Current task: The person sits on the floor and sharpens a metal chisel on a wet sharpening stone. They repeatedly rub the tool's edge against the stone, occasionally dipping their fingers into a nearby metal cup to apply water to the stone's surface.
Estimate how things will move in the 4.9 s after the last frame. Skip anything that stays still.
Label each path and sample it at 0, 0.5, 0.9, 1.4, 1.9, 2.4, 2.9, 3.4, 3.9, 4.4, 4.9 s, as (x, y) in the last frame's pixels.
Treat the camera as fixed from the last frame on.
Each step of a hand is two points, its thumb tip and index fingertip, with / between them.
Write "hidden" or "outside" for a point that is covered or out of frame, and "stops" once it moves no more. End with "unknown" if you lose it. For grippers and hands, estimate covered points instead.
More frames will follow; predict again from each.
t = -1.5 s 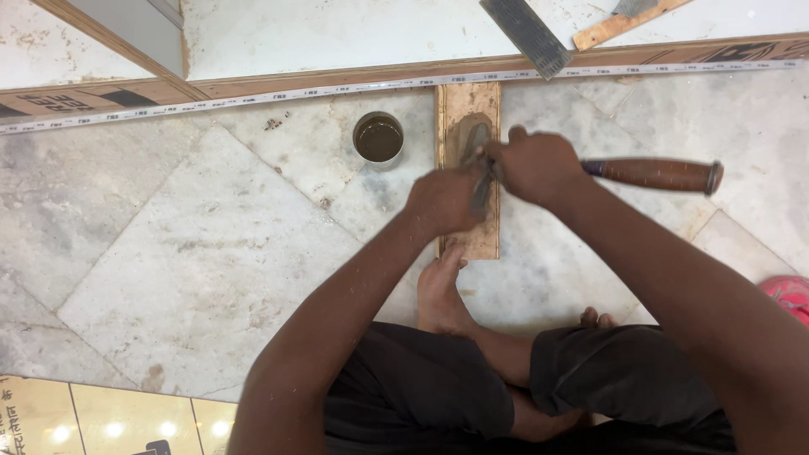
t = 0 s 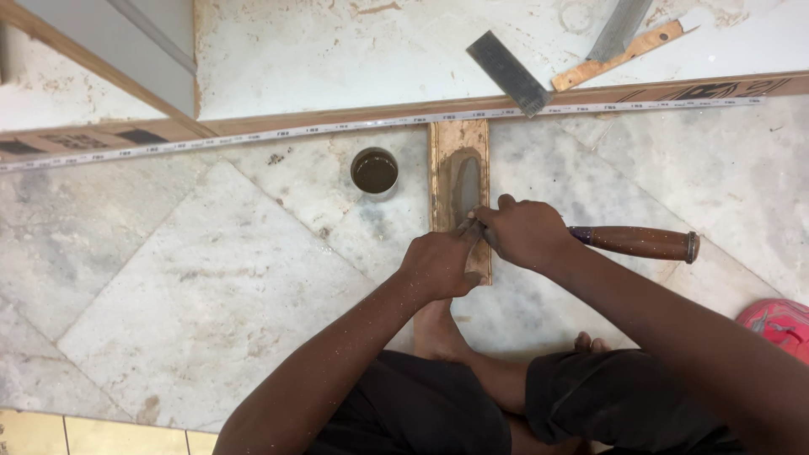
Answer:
metal chisel with wooden handle: (583, 235) (577, 229) (578, 237) (582, 228) (579, 215) (578, 206) (539, 304) (548, 381) (507, 282) (475, 142) (444, 135)
left hand: (475, 281)/(475, 227) (474, 274)/(467, 237) (479, 283)/(470, 234) (477, 268)/(468, 233) (479, 254)/(473, 206) (478, 251)/(472, 212) (509, 260)/(501, 230) (534, 336)/(513, 336) (430, 215)/(413, 188) (262, 186)/(267, 163) (276, 178)/(290, 158)
right hand: (490, 233)/(481, 217) (487, 227)/(485, 215) (486, 234)/(481, 221) (489, 218)/(484, 209) (485, 210)/(481, 194) (486, 207)/(481, 191) (567, 222)/(508, 234) (599, 321)/(528, 310) (500, 239)/(491, 234) (411, 177)/(408, 164) (397, 169)/(404, 160)

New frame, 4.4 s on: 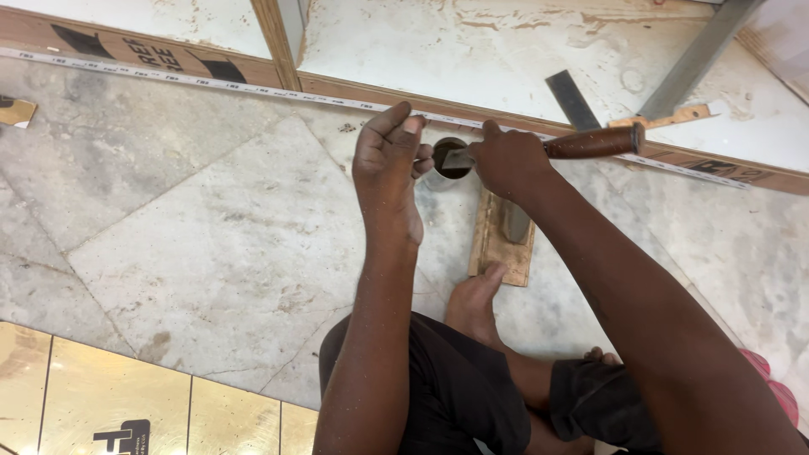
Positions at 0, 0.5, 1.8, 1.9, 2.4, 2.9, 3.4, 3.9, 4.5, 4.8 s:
metal chisel with wooden handle: (551, 149) (516, 140) (619, 277) (617, 278) (607, 283) (580, 279) (579, 268) (578, 247) (612, 235) (616, 232)
left hand: (414, 123)/(408, 108) (426, 120)/(424, 111) (511, 190)/(500, 178) (517, 195)/(506, 184) (528, 212)/(516, 200) (546, 237)/(532, 237) (558, 241)/(548, 243) (517, 193)/(508, 193) (524, 264)/(523, 224) (525, 266)/(520, 218)
right hand: (482, 168)/(478, 157) (463, 161)/(469, 154) (563, 249)/(569, 221) (564, 250)/(569, 221) (559, 256)/(561, 230) (592, 238)/(564, 241) (595, 237)/(560, 243) (563, 241)/(557, 221) (538, 231)/(531, 209) (538, 231)/(528, 213)

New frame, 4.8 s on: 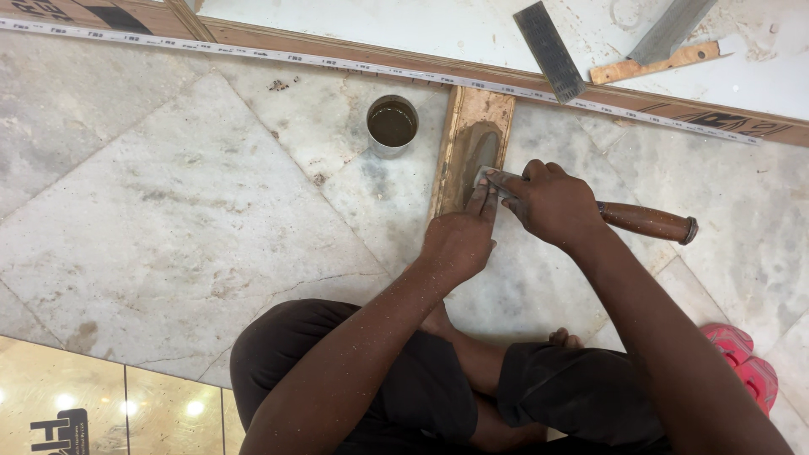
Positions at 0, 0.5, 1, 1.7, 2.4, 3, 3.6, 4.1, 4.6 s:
metal chisel with wooden handle: (598, 210) (597, 210) (597, 201) (590, 226) (587, 229) (587, 232) (592, 211) (591, 244) (590, 245)
left hand: (491, 245)/(489, 188) (494, 243)/(487, 187) (492, 233)/(488, 172) (475, 263)/(481, 197) (482, 259)/(488, 191) (474, 255)/(481, 201) (489, 235)/(484, 178) (483, 271)/(493, 200) (483, 272)/(488, 202)
right hand: (508, 205)/(499, 183) (501, 200)/(491, 178) (499, 183)/(491, 162) (497, 207)/(485, 187) (499, 201)/(492, 189) (507, 202)/(494, 181) (507, 176)/(501, 166) (503, 215)/(495, 190) (501, 218)/(493, 193)

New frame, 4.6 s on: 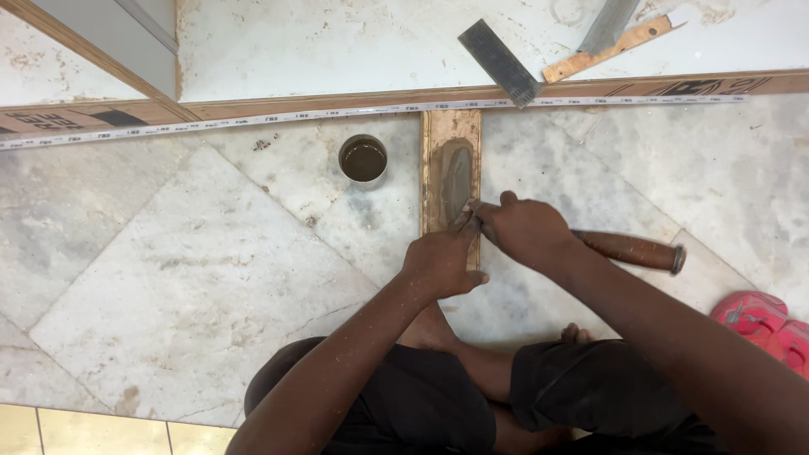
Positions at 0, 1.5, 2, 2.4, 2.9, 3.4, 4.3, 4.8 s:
metal chisel with wooden handle: (579, 239) (576, 188) (575, 201) (577, 186) (582, 224) (580, 215) (579, 199) (578, 203)
left hand: (480, 284)/(473, 215) (488, 239)/(469, 199) (487, 245)/(472, 186) (496, 234)/(475, 185) (523, 294)/(478, 226) (519, 275)/(475, 220) (506, 255)/(474, 201) (504, 257)/(475, 198)
right hand: (488, 228)/(477, 206) (484, 183)/(478, 167) (484, 184)/(478, 180) (488, 185)/(481, 176) (493, 230)/(474, 211) (498, 221)/(472, 209) (492, 206)/(472, 190) (487, 208)/(471, 191)

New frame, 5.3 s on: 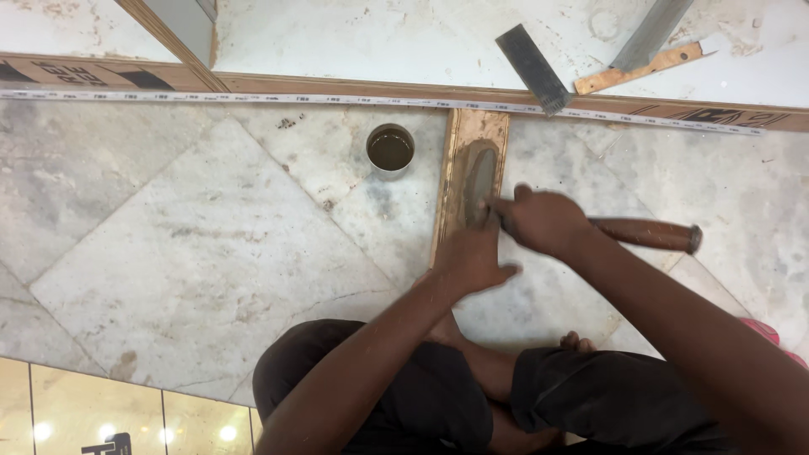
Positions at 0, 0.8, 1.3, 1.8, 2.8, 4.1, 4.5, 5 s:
metal chisel with wooden handle: (597, 226) (607, 224) (612, 236) (615, 235) (606, 209) (615, 218) (617, 227) (611, 213)
left hand: (517, 270)/(491, 205) (525, 259)/(501, 195) (528, 281)/(497, 212) (529, 277)/(503, 210) (540, 256)/(513, 191) (529, 265)/(501, 203) (528, 267)/(501, 205) (532, 255)/(504, 190)
right hand: (506, 219)/(489, 203) (514, 206)/(497, 187) (517, 231)/(498, 214) (520, 226)/(499, 208) (521, 199)/(507, 175) (516, 216)/(499, 196) (519, 217)/(502, 200) (517, 206)/(505, 184)

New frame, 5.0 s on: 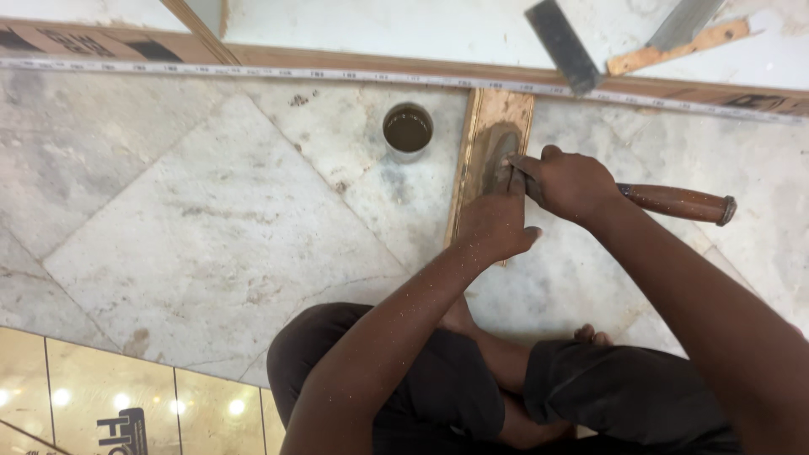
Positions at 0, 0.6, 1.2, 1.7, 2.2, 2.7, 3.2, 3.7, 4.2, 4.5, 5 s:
metal chisel with wooden handle: (624, 192) (630, 213) (632, 193) (634, 186) (637, 209) (638, 217) (637, 206) (626, 187) (636, 182) (637, 175) (636, 191)
left hand: (539, 236)/(512, 167) (539, 258)/(510, 190) (542, 239)/(517, 171) (542, 228)/(519, 150) (541, 251)/(517, 178) (548, 266)/(516, 192) (547, 248)/(517, 177) (543, 224)/(520, 153) (541, 219)/(518, 155) (546, 216)/(523, 150) (540, 217)/(521, 149)
right hand: (525, 184)/(513, 161) (525, 207)/(509, 190) (535, 178)/(517, 156) (531, 168)/(520, 148) (534, 192)/(526, 184) (537, 210)/(516, 191) (537, 200)/(520, 180) (534, 171)/(521, 146) (534, 162)/(523, 138) (541, 166)/(530, 140) (534, 168)/(526, 152)

